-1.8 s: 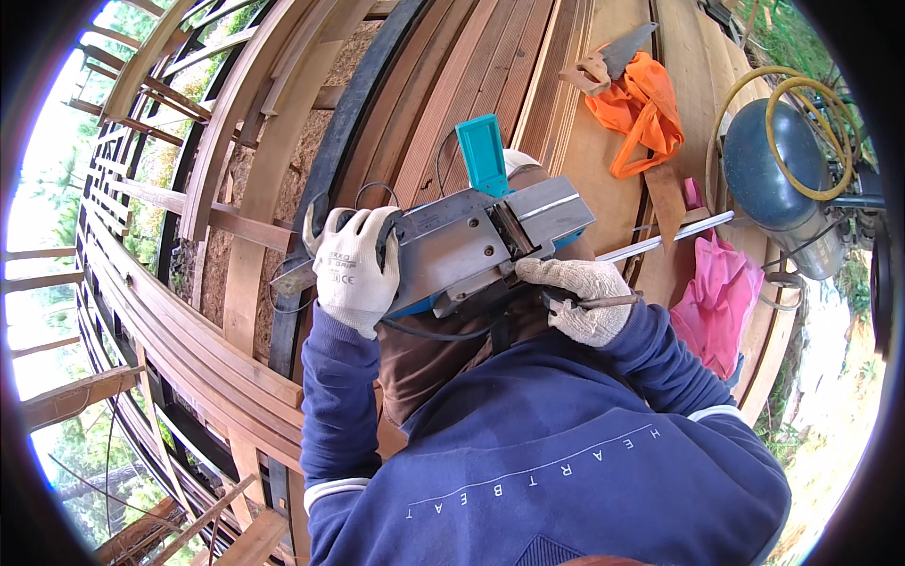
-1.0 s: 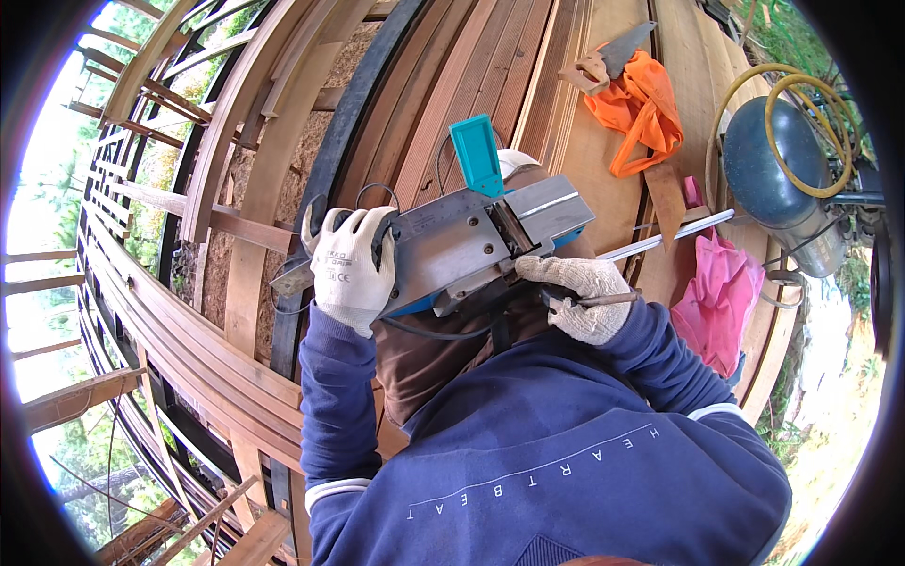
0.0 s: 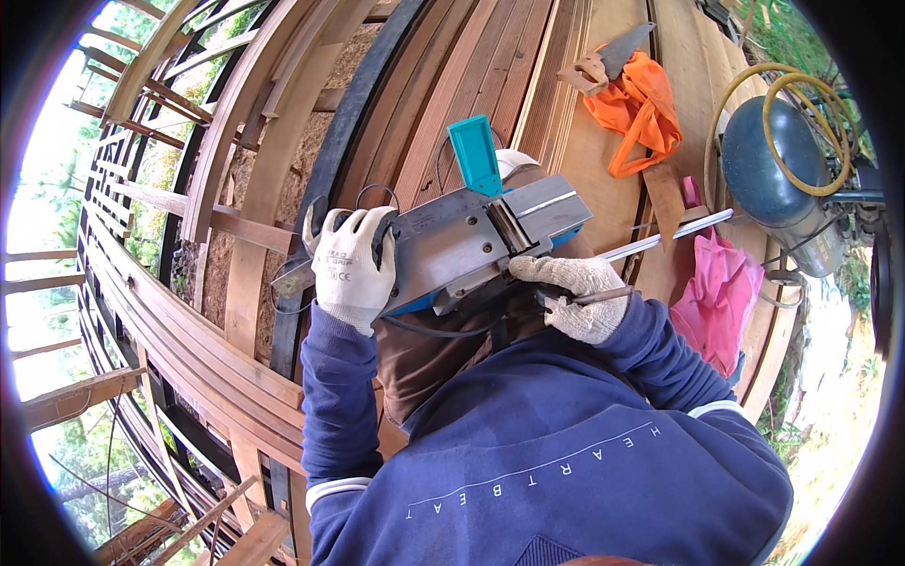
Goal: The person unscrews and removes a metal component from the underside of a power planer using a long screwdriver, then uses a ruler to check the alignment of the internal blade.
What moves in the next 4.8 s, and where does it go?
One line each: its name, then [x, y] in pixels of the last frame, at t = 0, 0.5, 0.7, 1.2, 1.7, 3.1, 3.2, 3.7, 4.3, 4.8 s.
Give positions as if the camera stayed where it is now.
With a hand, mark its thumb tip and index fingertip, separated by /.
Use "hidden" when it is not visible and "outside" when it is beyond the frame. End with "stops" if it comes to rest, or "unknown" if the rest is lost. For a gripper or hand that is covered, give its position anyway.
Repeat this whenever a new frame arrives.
steel square ruler with teal handle: [437, 209] [439, 208] [439, 209] [438, 209] [426, 198] stops
long rusty T-handle wrench: [583, 299] [582, 302] [582, 302] [581, 301] [706, 250] [584, 167] [582, 170] [585, 167] [581, 173] [588, 166]
right hand: [549, 292]/[515, 266] [550, 294]/[519, 262] [551, 299]/[518, 266] [549, 294]/[518, 262] [785, 164]/[737, 113] [640, 235]/[613, 184] stops

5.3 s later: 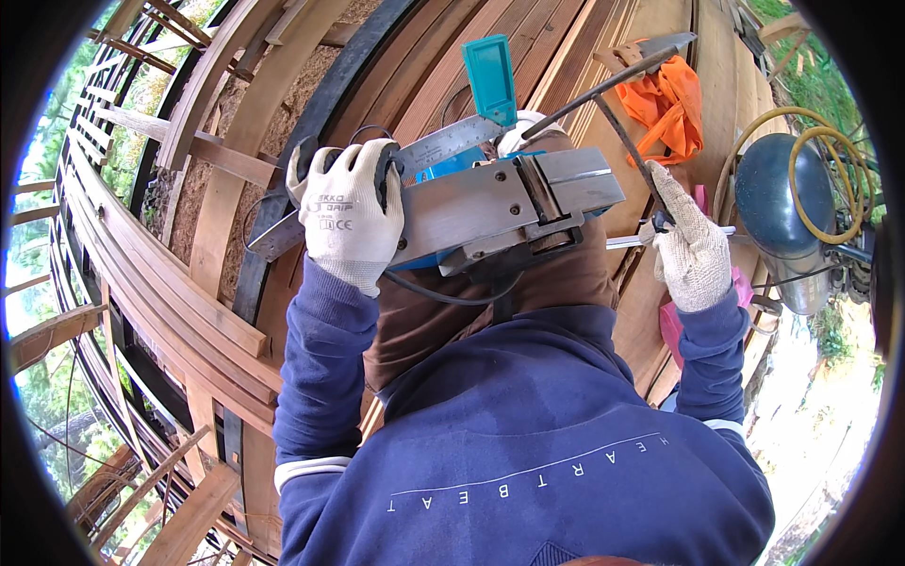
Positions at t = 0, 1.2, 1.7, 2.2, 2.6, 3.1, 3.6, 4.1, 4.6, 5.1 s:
steel square ruler with teal handle: [443, 143] [460, 158] [461, 159] [458, 158] [454, 157] [460, 155] [461, 156] [461, 157] [462, 157] [467, 196]
long rusty T-handle wrench: [631, 144] [665, 145] [668, 147] [688, 164] [543, 264] [497, 281] [497, 285] [501, 288] [495, 303] [490, 303]
left hand: [382, 168]/[390, 145] [392, 179]/[406, 154] [400, 180]/[409, 154] [391, 174]/[406, 152] [391, 168]/[404, 147] [390, 168]/[403, 148] [389, 170]/[403, 148] [389, 172]/[403, 150] [386, 172]/[400, 148] [392, 218]/[406, 187]
right hand: [664, 233]/[650, 175] [666, 230]/[672, 181] [663, 232]/[672, 183] [656, 248]/[647, 204] [574, 293]/[563, 269] [560, 287]/[554, 266] [554, 286]/[552, 267] [557, 289]/[557, 268] [554, 294]/[553, 272] [554, 294]/[552, 276]

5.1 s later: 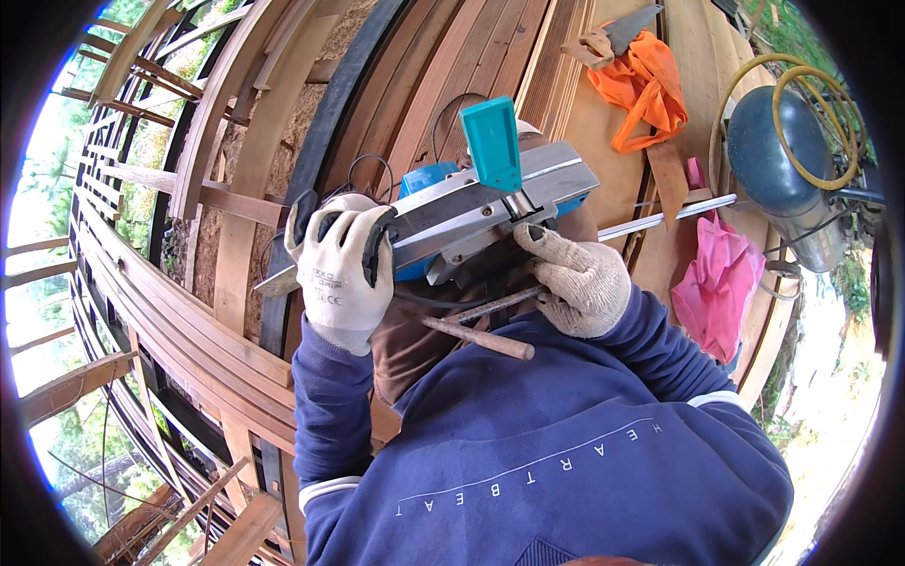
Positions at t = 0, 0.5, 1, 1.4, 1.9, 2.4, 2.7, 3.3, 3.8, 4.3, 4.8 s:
steel square ruler with teal handle: [445, 211] [451, 224] [451, 223] [457, 220] [456, 220] [457, 220] stops
left hand: [380, 241]/[388, 211] [381, 248]/[390, 218] [384, 251]/[392, 219] [390, 246]/[397, 214] [391, 249]/[397, 214] [391, 248]/[397, 214] [394, 248]/[400, 214] stops

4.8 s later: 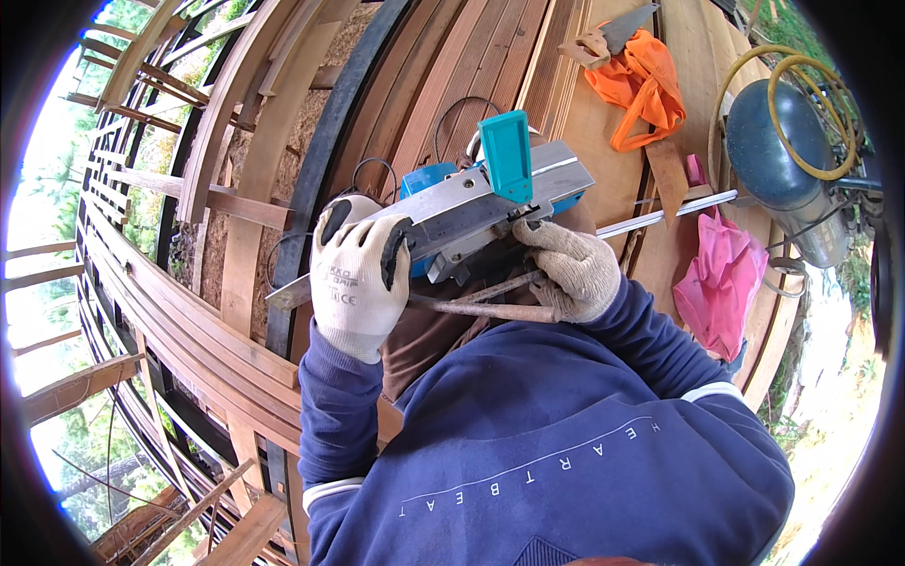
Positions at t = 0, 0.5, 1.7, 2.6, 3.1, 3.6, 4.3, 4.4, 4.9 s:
steel square ruler with teal handle: [457, 224] [450, 211] [437, 181] stops
long rusty T-handle wrench: [491, 293] [524, 317] [491, 251] [491, 272] [487, 301] stops
left hand: [397, 248]/[399, 219] [390, 234]/[392, 207] [392, 199]/[387, 176] [392, 201]/[387, 178] [385, 198]/[386, 175] stops
right hand: [542, 277]/[540, 262] [550, 277]/[536, 219] [528, 243]/[502, 182] [526, 253]/[506, 184] [538, 312]/[506, 273] [525, 237]/[509, 176] stops

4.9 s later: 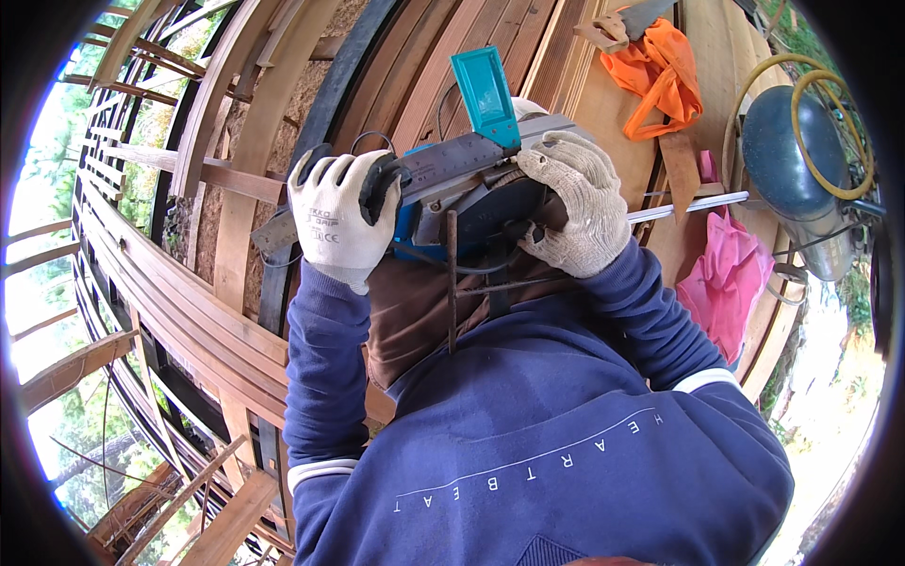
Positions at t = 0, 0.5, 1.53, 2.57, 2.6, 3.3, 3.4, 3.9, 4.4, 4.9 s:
right hand: [529, 225]/[525, 160] [525, 223]/[531, 155] [521, 222]/[540, 155] [502, 381]/[517, 304] [506, 377]/[521, 301] [534, 226]/[523, 163] [534, 228]/[522, 163] [535, 229]/[520, 167] [526, 220]/[534, 146] [529, 223]/[533, 148]

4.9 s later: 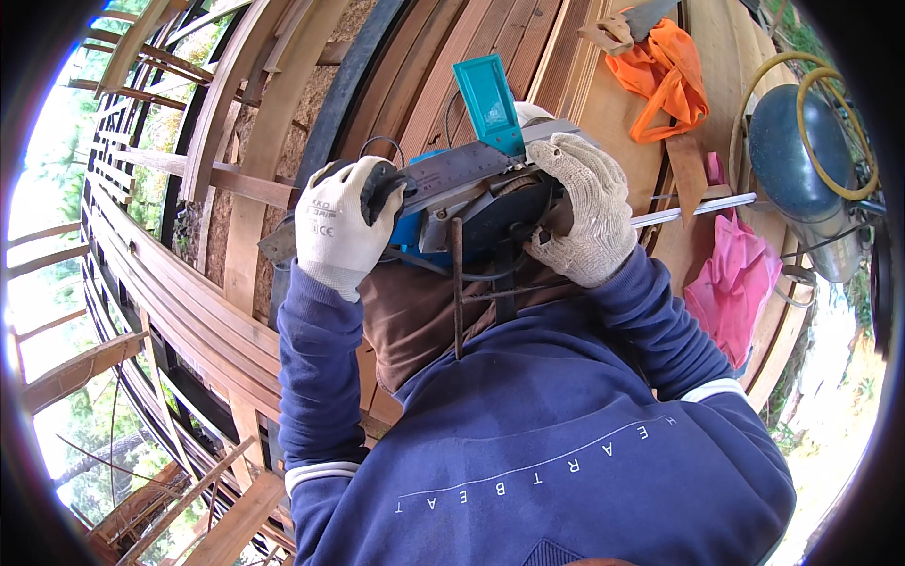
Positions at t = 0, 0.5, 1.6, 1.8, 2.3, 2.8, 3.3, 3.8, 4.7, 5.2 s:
steel square ruler with teal handle: [448, 168] [447, 169] [448, 170] [448, 170] [445, 165] [447, 166] [449, 166] [433, 127] [440, 141] [440, 143]
left hand: [390, 187]/[388, 172] [390, 188]/[388, 171] [392, 191]/[392, 170] [391, 190]/[392, 172] [388, 184]/[389, 168] [389, 187]/[390, 170] [389, 185]/[386, 170] [384, 144]/[375, 134] [394, 154]/[383, 144] [394, 156]/[385, 148]
right hand: [535, 229]/[537, 154] [534, 227]/[538, 153] [533, 228]/[539, 143] [534, 225]/[541, 142] [530, 217]/[538, 134] [528, 219]/[537, 136] [531, 221]/[538, 137] [533, 229]/[541, 145] stops

